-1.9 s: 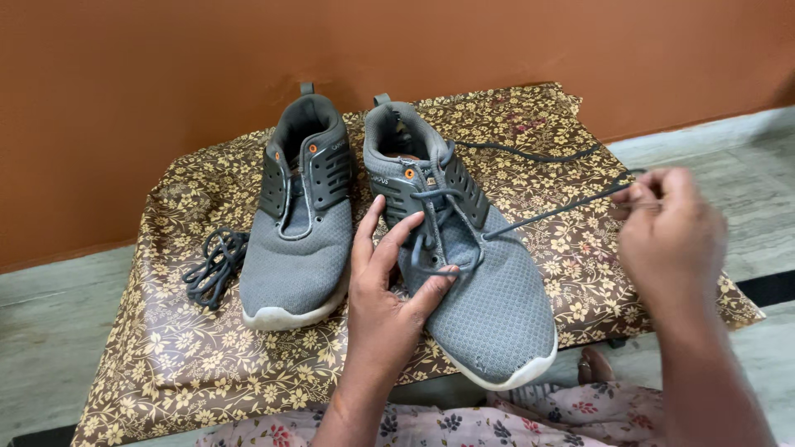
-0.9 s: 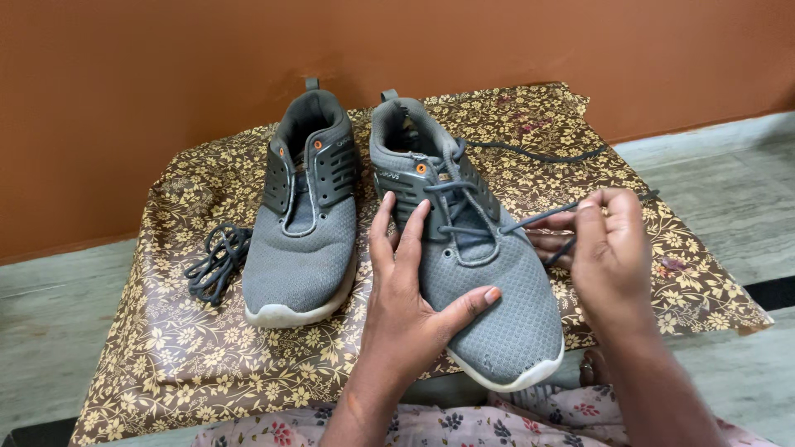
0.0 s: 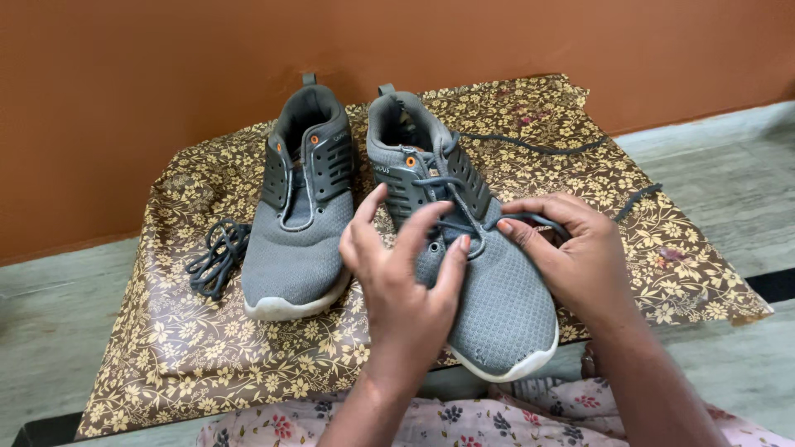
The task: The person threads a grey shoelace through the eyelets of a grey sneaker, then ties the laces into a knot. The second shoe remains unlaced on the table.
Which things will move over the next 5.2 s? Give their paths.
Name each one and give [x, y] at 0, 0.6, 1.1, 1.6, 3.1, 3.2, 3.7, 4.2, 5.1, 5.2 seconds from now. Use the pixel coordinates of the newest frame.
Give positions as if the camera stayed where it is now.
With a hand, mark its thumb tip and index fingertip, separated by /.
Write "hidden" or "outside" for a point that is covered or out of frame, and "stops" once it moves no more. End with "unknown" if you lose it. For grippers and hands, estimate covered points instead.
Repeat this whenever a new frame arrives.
grey sneaker: [462, 233] [462, 233] [468, 238] [461, 249] [418, 277] [418, 277] [418, 277] [418, 277] [409, 278] [409, 276]
grey shoelace: [470, 223] [499, 227] [495, 231] [489, 239] [421, 287] [419, 293] [416, 253] [434, 299] [418, 257] [417, 258]
left hand: [471, 248]/[445, 208] [511, 261]/[491, 213] [493, 272]/[458, 216] [481, 277]/[436, 226] [336, 284]/[324, 238] [329, 295]/[320, 240] [414, 274]/[422, 257] [398, 314]/[409, 288] [373, 277]/[374, 266] [378, 278]/[378, 264]
right hand: [506, 231]/[507, 211] [545, 217]/[540, 218] [539, 230]/[540, 228] [565, 287]/[554, 257] [574, 267]/[554, 222] [524, 301]/[499, 265] [452, 389]/[408, 376] [488, 294]/[474, 269] [463, 304]/[454, 276] [469, 300]/[460, 270]

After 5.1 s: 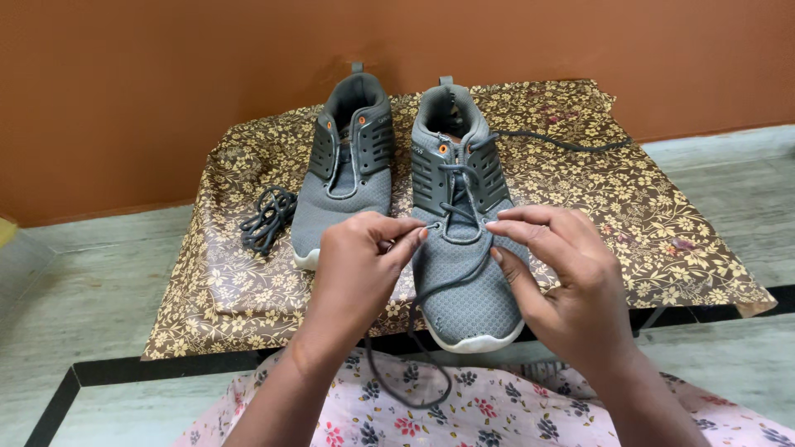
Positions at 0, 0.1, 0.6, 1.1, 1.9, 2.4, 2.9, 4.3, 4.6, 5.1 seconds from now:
grey shoelace: [462, 214] [461, 213] [462, 211] [464, 212] [463, 205] [456, 199] [454, 200] [460, 197] [456, 198] [462, 200]
left hand: [420, 231]/[420, 222] [424, 231]/[424, 221] [421, 231]/[424, 233] [429, 237]/[428, 236] [429, 226]/[426, 225] [431, 225]/[428, 225] [432, 222]/[438, 212] [426, 206]/[441, 162] [427, 219]/[427, 168] [436, 242]/[426, 167]
right hand: [498, 253]/[494, 227] [503, 251]/[498, 224] [502, 249]/[501, 219] [505, 249]/[504, 217] [476, 244]/[470, 231] [464, 232]/[455, 225] [462, 231]/[456, 214] [461, 230]/[458, 168] [460, 239]/[458, 213] [467, 235]/[463, 215]

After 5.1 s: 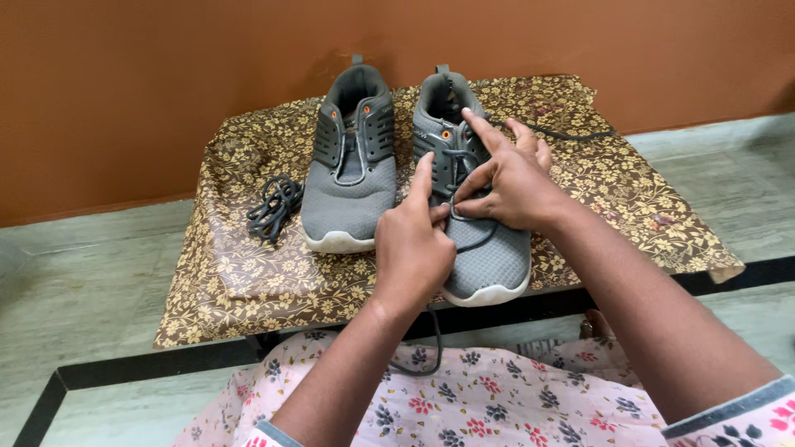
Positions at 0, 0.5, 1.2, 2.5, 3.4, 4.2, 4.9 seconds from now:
grey shoelace: [460, 184] [462, 186] [480, 178] [491, 196] [475, 192] [472, 179] [469, 173]
left hand: [437, 222]/[427, 152] [446, 221]/[445, 183] [450, 224]/[445, 182] [433, 197]/[450, 185] [424, 222]/[450, 185] [435, 222]/[455, 186] [494, 262]/[463, 171]
right hand: [463, 219]/[459, 200] [472, 208]/[473, 199] [549, 152]/[554, 149] [593, 154]/[599, 156] [513, 150]/[508, 161] [494, 177]/[479, 171] [486, 193]/[482, 182]

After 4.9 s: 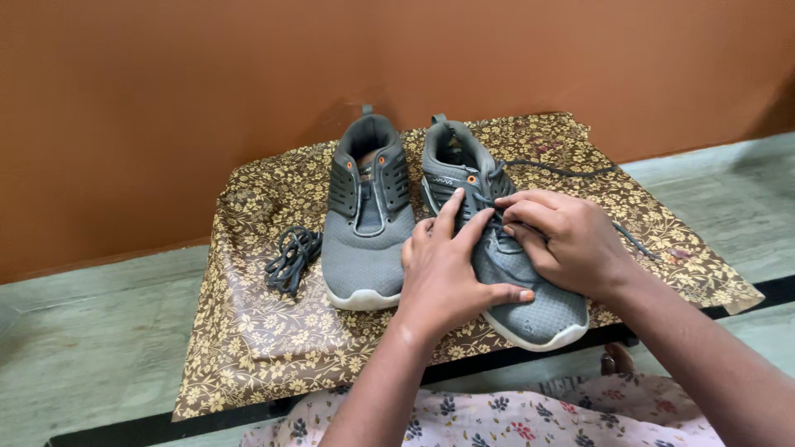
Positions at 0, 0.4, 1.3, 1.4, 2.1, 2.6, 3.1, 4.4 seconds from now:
grey sneaker: [499, 233] [507, 231] [506, 233] [505, 232] [501, 251] [496, 256] [484, 263] [459, 262]
grey shoelace: [494, 211] [515, 221] [510, 223] [511, 224] [507, 241] [506, 254] [491, 260] [447, 202]
left hand: [530, 304]/[489, 210] [529, 309]/[492, 217] [531, 313]/[467, 197] [532, 312]/[470, 197] [536, 300]/[438, 234] [543, 320]/[442, 246] [540, 320]/[431, 256] [399, 233]/[423, 254]
right hand: [514, 231]/[509, 220] [571, 182]/[566, 183] [535, 207]/[528, 201] [539, 189]/[531, 187] [544, 224]/[537, 230] [544, 231]/[553, 236] [538, 249]/[538, 243] [568, 210]/[563, 194]

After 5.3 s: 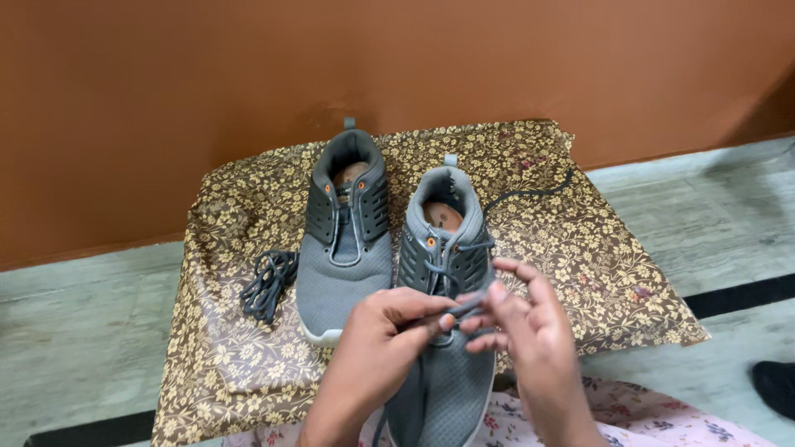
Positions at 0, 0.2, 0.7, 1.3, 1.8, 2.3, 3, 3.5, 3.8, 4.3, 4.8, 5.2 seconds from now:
grey sneaker: [445, 288] [445, 288] [445, 288] [445, 288] [443, 309] [444, 303] [441, 305] [447, 300] stops
grey shoelace: [457, 307] [457, 306] [446, 297] [430, 303] [436, 307] [436, 288] [441, 287] [448, 285] stops
left hand: [443, 323]/[450, 306] [443, 326]/[445, 310] [438, 270]/[445, 262] [409, 296]/[412, 284] [427, 308]/[425, 301] [421, 299]/[419, 290] [438, 295]/[433, 288] [442, 295]/[440, 286] [447, 299]/[444, 286] [446, 300]/[444, 284] [444, 301]/[440, 286] [442, 299]/[440, 292]
right hand: [501, 292]/[490, 270] [499, 264]/[489, 249] [457, 289]/[470, 269] [493, 300]/[495, 298] [478, 314]/[476, 303] [443, 302]/[474, 294] [452, 301]/[471, 296] [485, 313]/[482, 307] [483, 312]/[481, 304] [481, 310]/[481, 305] [461, 317]/[470, 291] [475, 303]/[479, 290]

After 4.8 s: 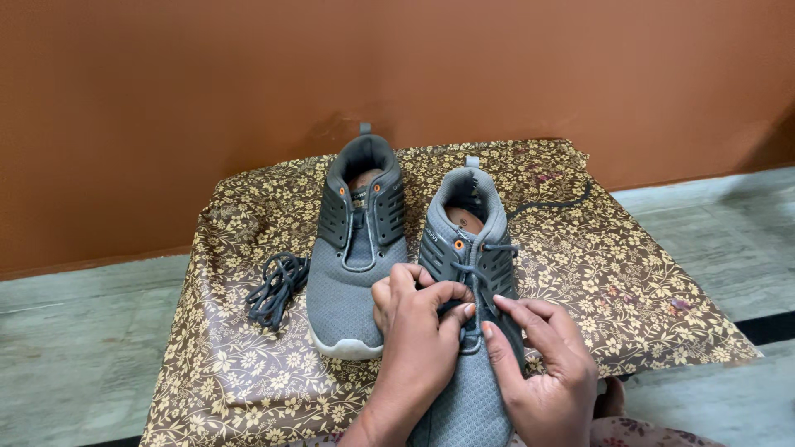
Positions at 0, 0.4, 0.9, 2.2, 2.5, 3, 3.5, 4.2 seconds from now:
left hand: [470, 310]/[466, 295] [470, 308]/[467, 301] [470, 318]/[465, 306] [469, 318]/[473, 306] [466, 313]/[468, 301] [469, 316]/[473, 306] stops
right hand: [491, 326]/[501, 299] [505, 313]/[509, 299] [498, 326]/[501, 306] [503, 322]/[507, 303] [502, 321]/[503, 302] [501, 318]/[501, 302] [507, 328]/[501, 310] [507, 325]/[506, 305]

